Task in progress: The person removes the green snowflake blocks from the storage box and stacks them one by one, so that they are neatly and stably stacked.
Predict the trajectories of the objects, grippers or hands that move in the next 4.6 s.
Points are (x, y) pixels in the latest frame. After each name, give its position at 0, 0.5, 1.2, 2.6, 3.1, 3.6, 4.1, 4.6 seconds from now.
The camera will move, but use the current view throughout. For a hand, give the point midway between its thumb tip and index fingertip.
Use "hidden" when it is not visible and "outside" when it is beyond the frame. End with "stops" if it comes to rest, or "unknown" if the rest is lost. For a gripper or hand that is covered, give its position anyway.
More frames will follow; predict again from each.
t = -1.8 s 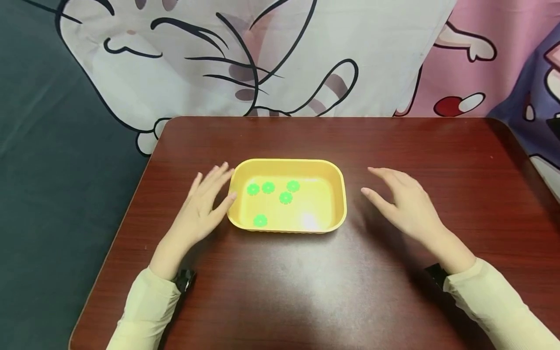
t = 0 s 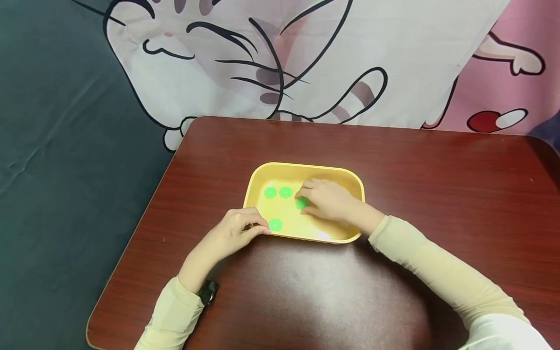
green snowflake block: (302, 203) (301, 203) (299, 203) (303, 200) (346, 194) (388, 202) (383, 219) (384, 220)
right hand: (299, 207) (298, 206) (296, 205) (302, 203) (347, 196) (388, 208) (383, 223) (383, 223)

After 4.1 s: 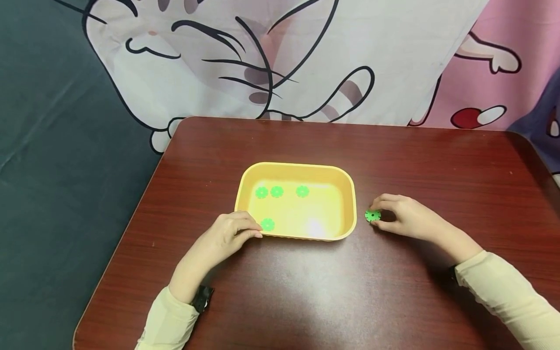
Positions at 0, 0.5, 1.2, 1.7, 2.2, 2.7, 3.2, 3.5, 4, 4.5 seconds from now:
right hand: (373, 219) (373, 220) (362, 200) (315, 199) (296, 195) (297, 200) stops

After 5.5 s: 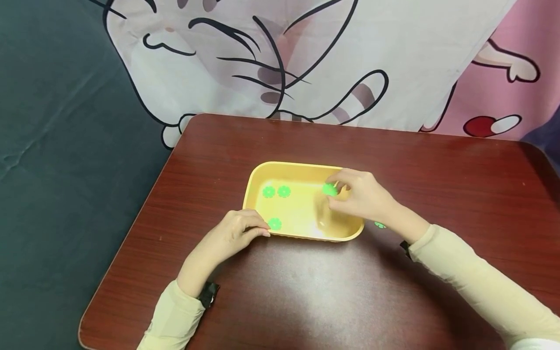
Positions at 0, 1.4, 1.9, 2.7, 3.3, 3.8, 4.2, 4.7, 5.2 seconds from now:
green snowflake block: (330, 190) (381, 220) stops
right hand: (328, 193) (383, 222) (381, 222) (379, 221) (379, 220) (368, 202) (329, 194) (283, 212) (272, 220)

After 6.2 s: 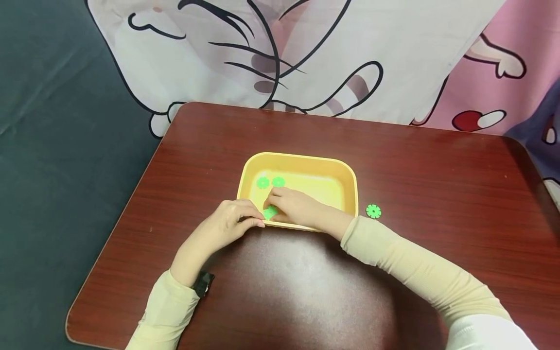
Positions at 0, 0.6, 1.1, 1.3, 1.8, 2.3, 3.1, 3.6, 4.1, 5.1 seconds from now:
green snowflake block: (270, 213) (274, 214) (276, 214) (277, 214) (280, 215) (289, 217) (336, 192) (374, 195) (380, 208) (374, 208)
right hand: (267, 216) (269, 218) (271, 218) (273, 218) (276, 219) (286, 221) (335, 189) (375, 196) (382, 210) (377, 211)

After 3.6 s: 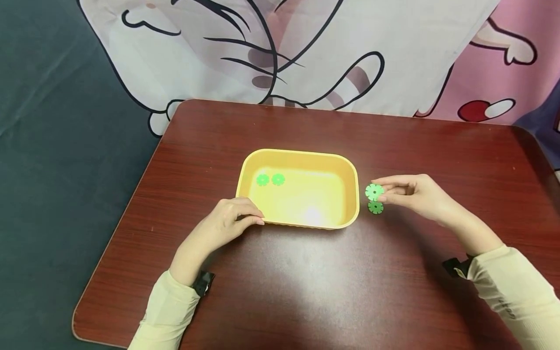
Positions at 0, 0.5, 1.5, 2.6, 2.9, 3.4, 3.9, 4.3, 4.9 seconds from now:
green snowflake block: (374, 192) (382, 204) (375, 205) (375, 204) (375, 204) (368, 210) stops
right hand: (376, 192) (384, 206) (379, 208) (374, 209) (373, 208) (374, 189) (313, 176) (285, 183) (272, 183)

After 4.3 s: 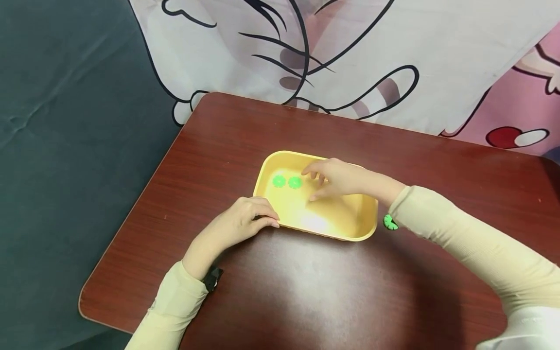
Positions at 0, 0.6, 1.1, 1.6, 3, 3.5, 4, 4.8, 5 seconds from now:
green snowflake block: (295, 182) (295, 182) (292, 186) (289, 185) (277, 195) (276, 195) (274, 195) (317, 188) (344, 192)
right hand: (306, 188) (291, 186) (290, 188) (289, 187) (277, 197) (275, 197) (274, 196) (315, 191) (344, 195)

